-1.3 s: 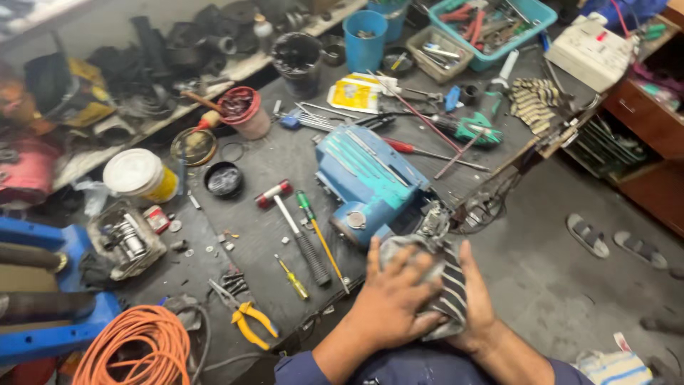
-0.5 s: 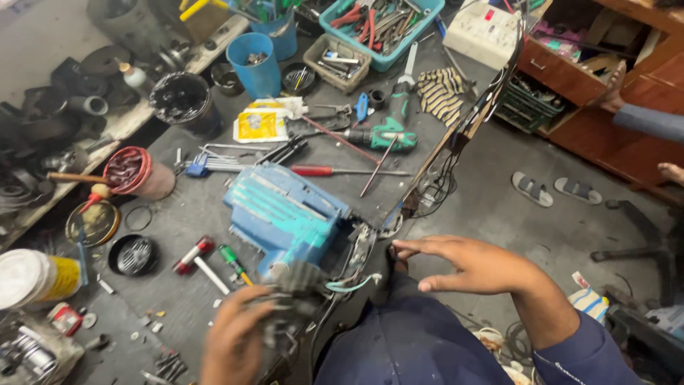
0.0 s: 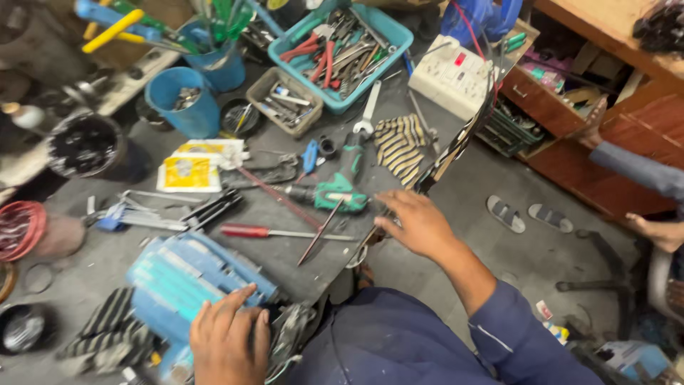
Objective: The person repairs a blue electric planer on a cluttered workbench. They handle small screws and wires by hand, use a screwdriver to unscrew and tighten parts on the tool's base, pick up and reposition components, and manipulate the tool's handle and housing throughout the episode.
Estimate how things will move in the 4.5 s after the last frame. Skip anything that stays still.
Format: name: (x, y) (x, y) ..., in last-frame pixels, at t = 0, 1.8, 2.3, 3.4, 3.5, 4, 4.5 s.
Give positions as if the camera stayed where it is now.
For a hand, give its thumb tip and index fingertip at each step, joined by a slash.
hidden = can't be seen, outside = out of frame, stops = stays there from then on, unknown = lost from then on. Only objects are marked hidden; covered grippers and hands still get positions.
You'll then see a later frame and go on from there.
yellow and black striped glove: (402, 144) (373, 186) (384, 157) stops
left hand: (259, 325)/(258, 315) (372, 219)/(365, 200) (356, 259)/(351, 247) (581, 327)/(575, 339) (590, 309)/(582, 319) (606, 203)/(589, 204) (635, 252)/(615, 255)
right hand: (378, 223)/(379, 196) (392, 188)/(397, 163) (377, 268)/(370, 262) (619, 183)/(613, 184) (664, 183)/(660, 186) outside outside

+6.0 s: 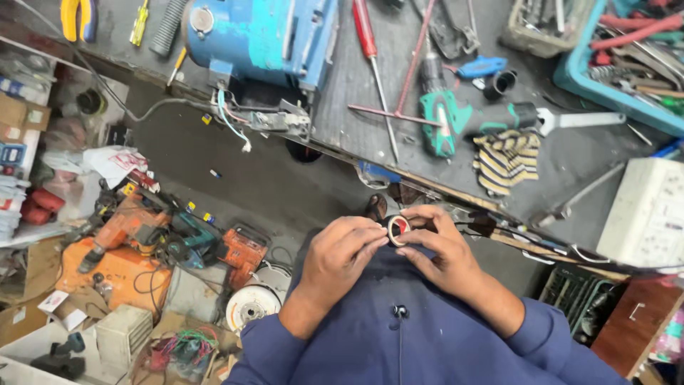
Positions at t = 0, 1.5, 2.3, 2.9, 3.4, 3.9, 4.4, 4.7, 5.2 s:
roll of black electrical tape: (398, 230) (249, 201) (220, 140) (118, 96) (50, 79) (64, 73) (107, 84) (162, 109) (159, 91)
left hand: (384, 243)/(380, 232) (167, 156)/(177, 122) (85, 82)/(74, 71) outside outside outside outside outside outside
right hand: (401, 254)/(400, 240) (239, 171)/(228, 176) (166, 141)/(171, 118) (18, 87)/(29, 58) outside outside (13, 44)/(20, 41) (87, 76)/(100, 70) (103, 63)/(102, 64)

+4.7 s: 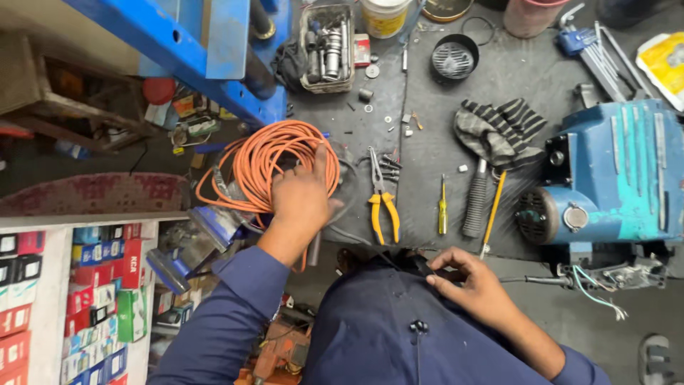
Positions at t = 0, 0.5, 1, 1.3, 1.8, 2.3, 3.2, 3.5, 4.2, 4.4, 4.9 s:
roll of black electrical tape: (449, 275) (433, 257) (451, 266) (455, 279) (480, 283) (490, 281) (514, 265) (529, 269) (581, 281) (585, 279) (596, 277)
coiled orange cable: (283, 166) (230, 168) (273, 173) (286, 175) stops
red utility knife: hidden hidden hidden hidden hidden hidden (466, 246) (533, 277) (604, 288) (601, 285) (391, 182)
left hand: (334, 202)/(316, 144) (253, 176)/(232, 147) (315, 221)/(314, 208) (305, 212)/(299, 195) (325, 202)/(317, 185) (321, 183)/(305, 172) (444, 253)/(467, 232) (512, 281)/(539, 265) (574, 286)/(604, 284) (565, 280)/(589, 273) (384, 196)/(388, 187)
right hand: (430, 279)/(434, 270) (437, 263)/(430, 262) (454, 272)/(446, 254) (465, 294)/(456, 266) (492, 305)/(484, 271) (503, 306)/(495, 269) (529, 290)/(532, 251) (543, 290)/(554, 252) (589, 299)/(636, 270) (594, 297)/(643, 272) (603, 296)/(649, 267)

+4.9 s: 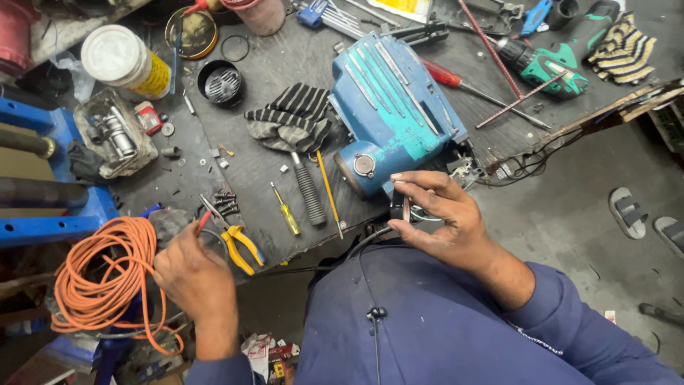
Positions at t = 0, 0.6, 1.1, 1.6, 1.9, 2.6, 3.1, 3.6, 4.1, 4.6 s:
roll of black electrical tape: (401, 205) (402, 245) (402, 304) (396, 335) (401, 326) (310, 291) (273, 228) stops
red utility knife: (202, 222) (197, 195) stops
strip of black tape: hidden hidden hidden hidden hidden (291, 225) (331, 245) (398, 229) (405, 206) (409, 206)
left hand: (202, 239)/(197, 230) (314, 239)/(310, 217) (400, 301)/(414, 279) (402, 340)/(411, 323) (399, 326)/(404, 314) (293, 236)/(291, 230) (322, 249)/(327, 246) (396, 237)/(406, 221) (396, 215)/(400, 204) (399, 216)/(403, 203)
right hand: (394, 224)/(396, 183) (394, 267)/(409, 230) (394, 323)/(419, 296) (384, 359)/(414, 335) (385, 353)/(409, 322) (290, 305)/(293, 257) (315, 290)/(312, 271) (442, 247)/(456, 230) (427, 228)/(434, 209) (421, 224)/(426, 211)

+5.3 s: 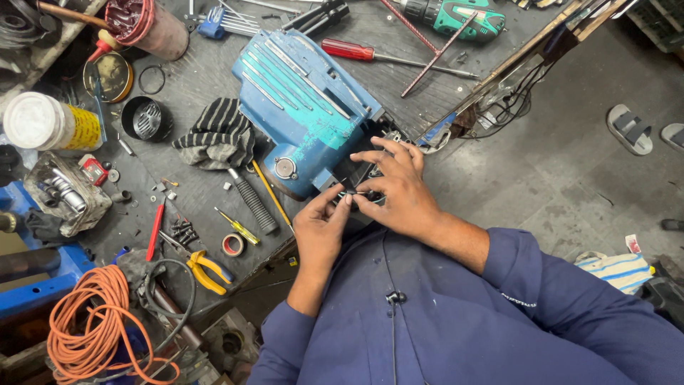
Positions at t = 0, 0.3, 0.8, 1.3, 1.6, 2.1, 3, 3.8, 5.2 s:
left hand: (348, 201)/(340, 184) (349, 208)/(345, 202) (355, 198)/(357, 184) (354, 199)/(351, 191) (349, 199)/(345, 187) (347, 195)/(343, 191) (352, 203)/(348, 191) (352, 191)/(344, 180) (348, 200)/(347, 193)
right hand: (358, 202)/(364, 196) (359, 202)/(363, 196) (368, 198)/(370, 192) (368, 197)/(373, 190) (368, 193)/(364, 184) (368, 195)/(354, 191) (359, 195)/(356, 178) (366, 197)/(366, 190) (364, 194)/(365, 186)

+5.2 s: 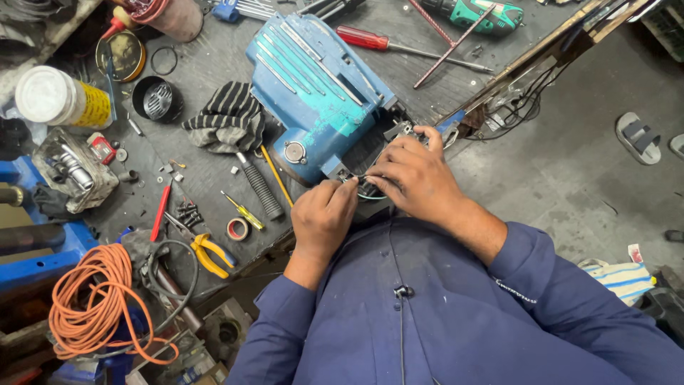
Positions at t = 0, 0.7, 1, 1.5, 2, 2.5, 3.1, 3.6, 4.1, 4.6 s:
light blue and white wires: (367, 191) (360, 188) (362, 188) (373, 204) (379, 199) (379, 198) (392, 214) (406, 193) (401, 183) (371, 173)
left hand: (355, 188)/(354, 180) (352, 188)/(344, 186) (356, 192)/(358, 181) (351, 185)/(350, 183) (349, 194)/(357, 182) (363, 195)/(363, 183) (382, 220)/(384, 214) (396, 202)/(396, 195) (396, 186)/(393, 177) (382, 195)/(379, 195)
right hand: (371, 183)/(373, 175) (370, 188)/(372, 182) (370, 188)/(373, 182) (415, 153)/(416, 140) (413, 208)/(400, 186) (405, 206)/(399, 199) (402, 219)/(409, 217) (421, 199)/(411, 185) (413, 183)/(419, 189) (401, 178)/(384, 166)

